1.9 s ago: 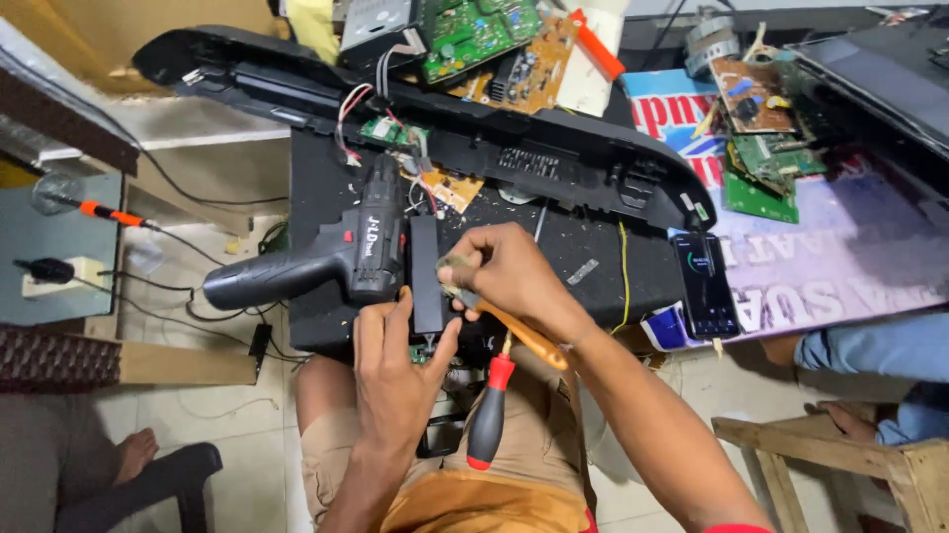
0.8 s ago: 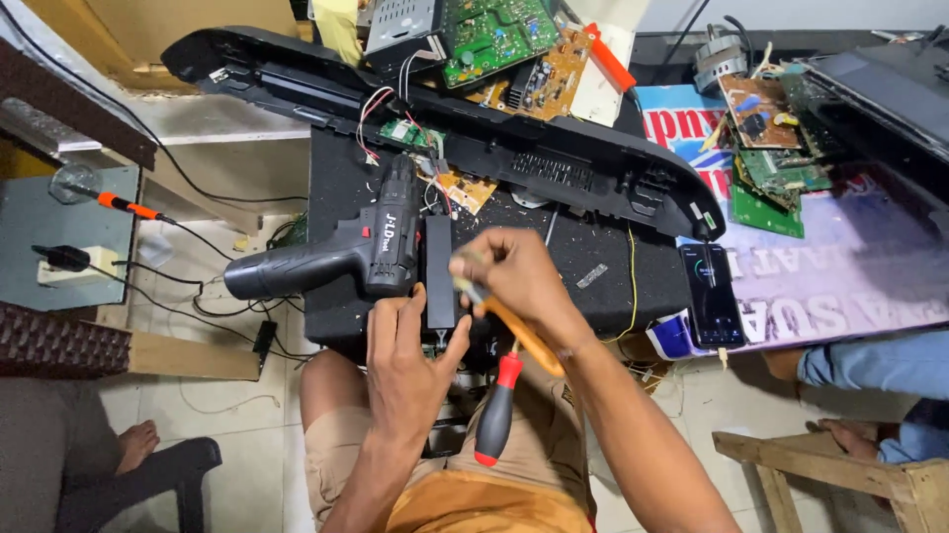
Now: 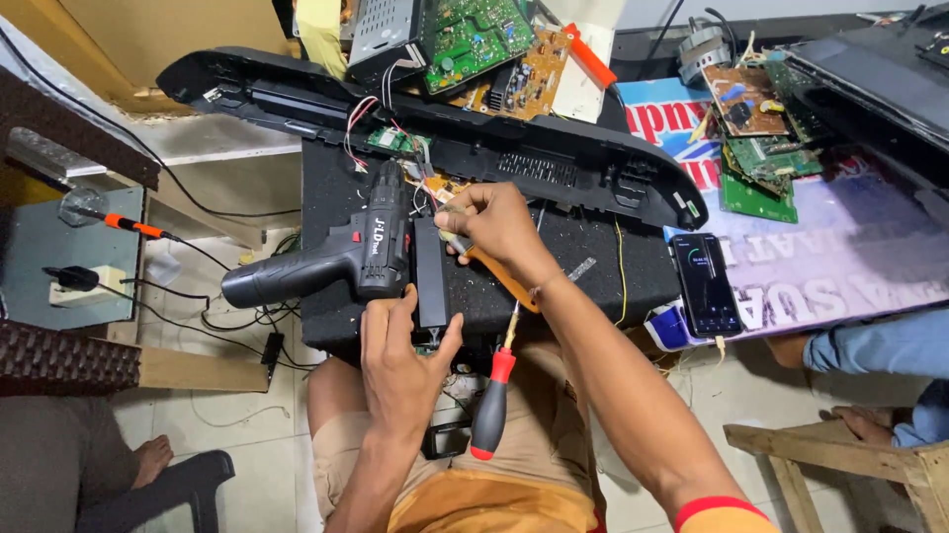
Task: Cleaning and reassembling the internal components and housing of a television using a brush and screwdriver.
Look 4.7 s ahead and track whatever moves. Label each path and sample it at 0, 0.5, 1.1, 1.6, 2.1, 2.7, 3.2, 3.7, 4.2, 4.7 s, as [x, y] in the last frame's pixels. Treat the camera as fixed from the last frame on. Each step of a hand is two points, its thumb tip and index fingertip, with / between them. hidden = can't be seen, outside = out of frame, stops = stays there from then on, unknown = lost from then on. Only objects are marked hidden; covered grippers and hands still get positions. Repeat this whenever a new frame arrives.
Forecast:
paintbrush with orange handle: [486, 259] [493, 293] [495, 310] [491, 312] [492, 322] [498, 331] [506, 351] [508, 350] [504, 333] [500, 329]
right hand: [435, 223]/[453, 231] [440, 246]/[445, 250] [442, 272]/[447, 273] [455, 283]/[451, 255] [448, 294]/[451, 287] [456, 297]/[451, 286] [460, 312]/[453, 303] [460, 312]/[452, 300] [458, 305]/[452, 293] [450, 293]/[448, 293]

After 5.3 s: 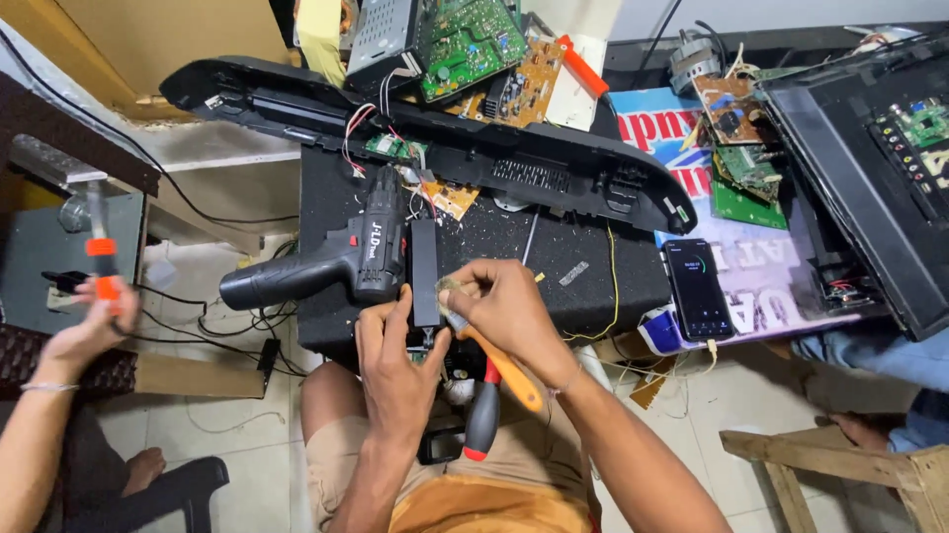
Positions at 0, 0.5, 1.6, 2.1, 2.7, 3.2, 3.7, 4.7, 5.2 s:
paintbrush with orange handle: [483, 342] [483, 327] [478, 267] [490, 355] [484, 332] [473, 352] [481, 370] [472, 254] [448, 289]
right hand: [441, 295]/[443, 296] [440, 284]/[441, 285] [437, 228]/[449, 236] [446, 309]/[448, 313] [445, 287]/[444, 290] [442, 291]/[440, 284] [443, 315]/[439, 309] [461, 255]/[459, 230] [444, 291]/[431, 273]

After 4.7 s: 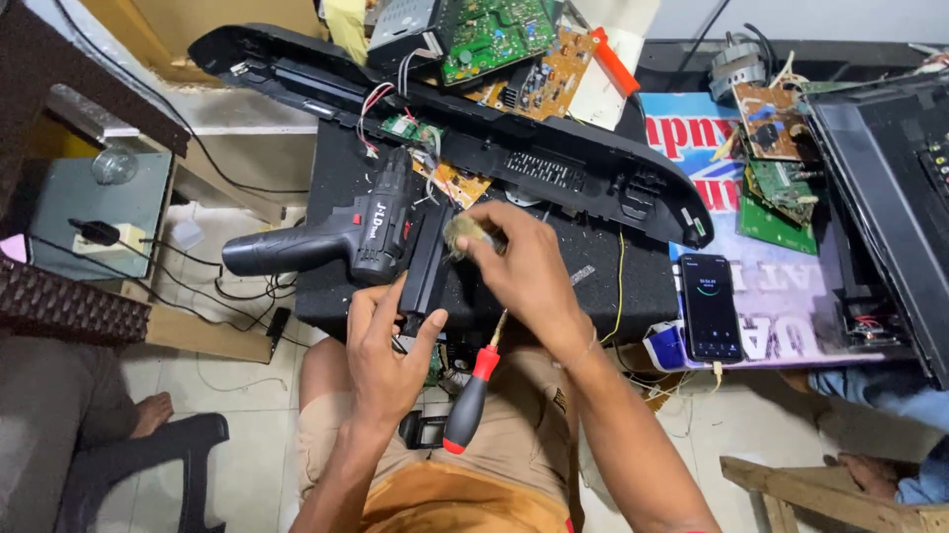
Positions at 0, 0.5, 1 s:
paintbrush with orange handle: [472, 240] [444, 273] [444, 285]
right hand: [460, 240]/[461, 215] [440, 275]/[429, 256] [436, 285]/[429, 267]

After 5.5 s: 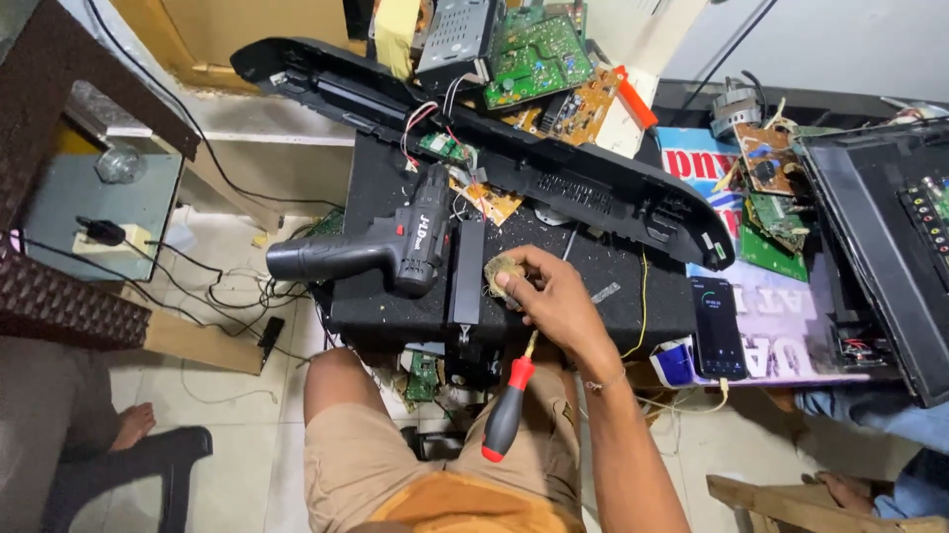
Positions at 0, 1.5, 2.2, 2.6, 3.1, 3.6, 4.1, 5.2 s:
paintbrush with orange handle: [506, 281] [506, 271] [510, 270] [520, 265] [526, 266] [539, 302] [512, 225] [497, 286]
right hand: [499, 272]/[498, 258] [498, 268]/[494, 260] [503, 264]/[498, 262] [510, 262]/[504, 253] [518, 261]/[511, 254] [516, 260]/[513, 249] [499, 226]/[501, 213] [489, 284]/[492, 291]

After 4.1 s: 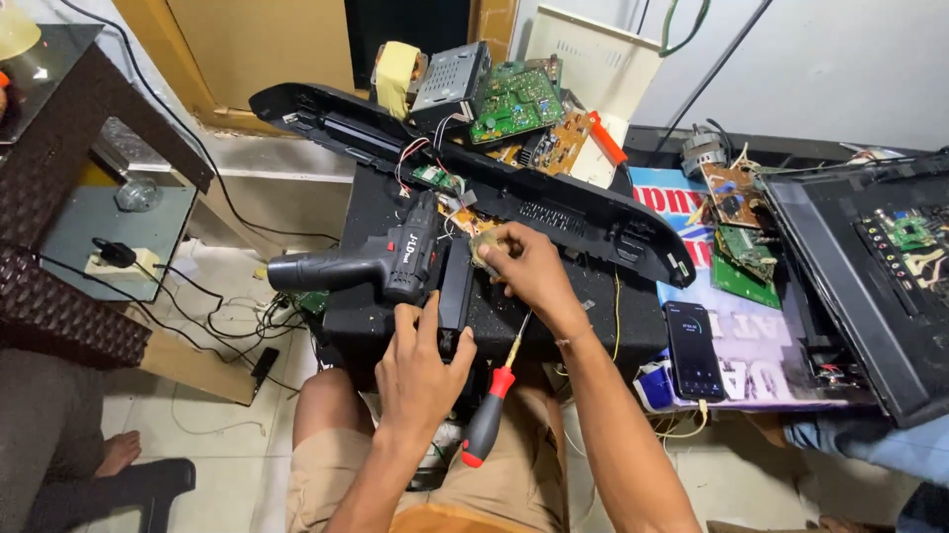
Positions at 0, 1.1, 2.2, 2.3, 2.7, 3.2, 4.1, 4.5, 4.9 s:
paintbrush with orange handle: [494, 249] [479, 302] [510, 247] [509, 242] [472, 232] [476, 303] [477, 311] [472, 235] [476, 314]
left hand: [465, 332]/[437, 299] [461, 333]/[437, 291] [458, 335]/[450, 292] [459, 333]/[459, 292] [470, 337]/[466, 294] [452, 341]/[451, 299] stops
right hand: [482, 249]/[484, 239] [471, 300]/[474, 306] [498, 251]/[502, 242] [495, 246]/[498, 235] [458, 234]/[463, 236] [471, 304]/[478, 316] [473, 318]/[469, 314] [464, 242]/[463, 240] [479, 325]/[467, 311]

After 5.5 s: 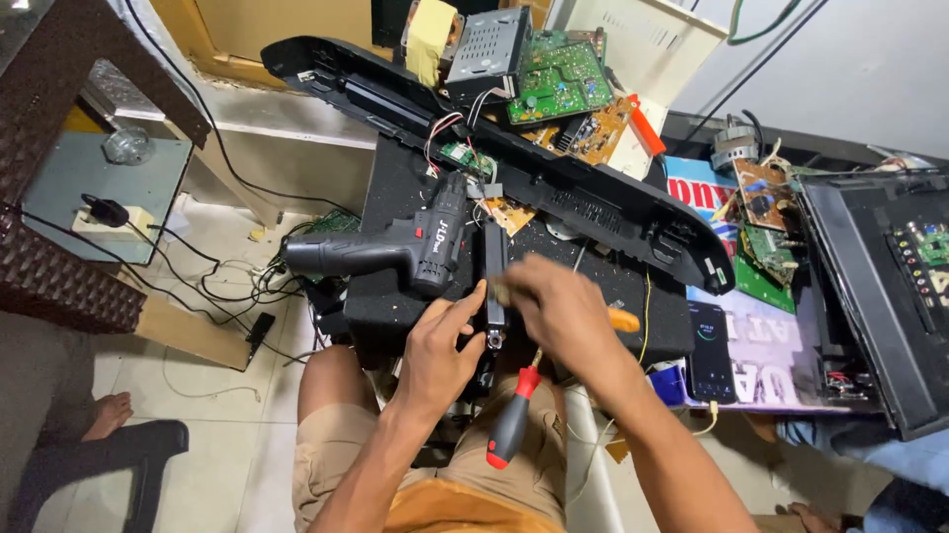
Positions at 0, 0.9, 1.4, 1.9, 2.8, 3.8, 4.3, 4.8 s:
paintbrush with orange handle: [560, 302] [567, 299] [559, 275] [555, 235] [566, 320] [555, 266] [560, 322] [561, 265]
right hand: [514, 296]/[506, 296] [522, 291]/[507, 288] [508, 263]/[497, 259] [504, 231]/[493, 221] [514, 315]/[504, 309] [507, 243]/[505, 231] [519, 289]/[508, 282] [517, 236]/[512, 235]

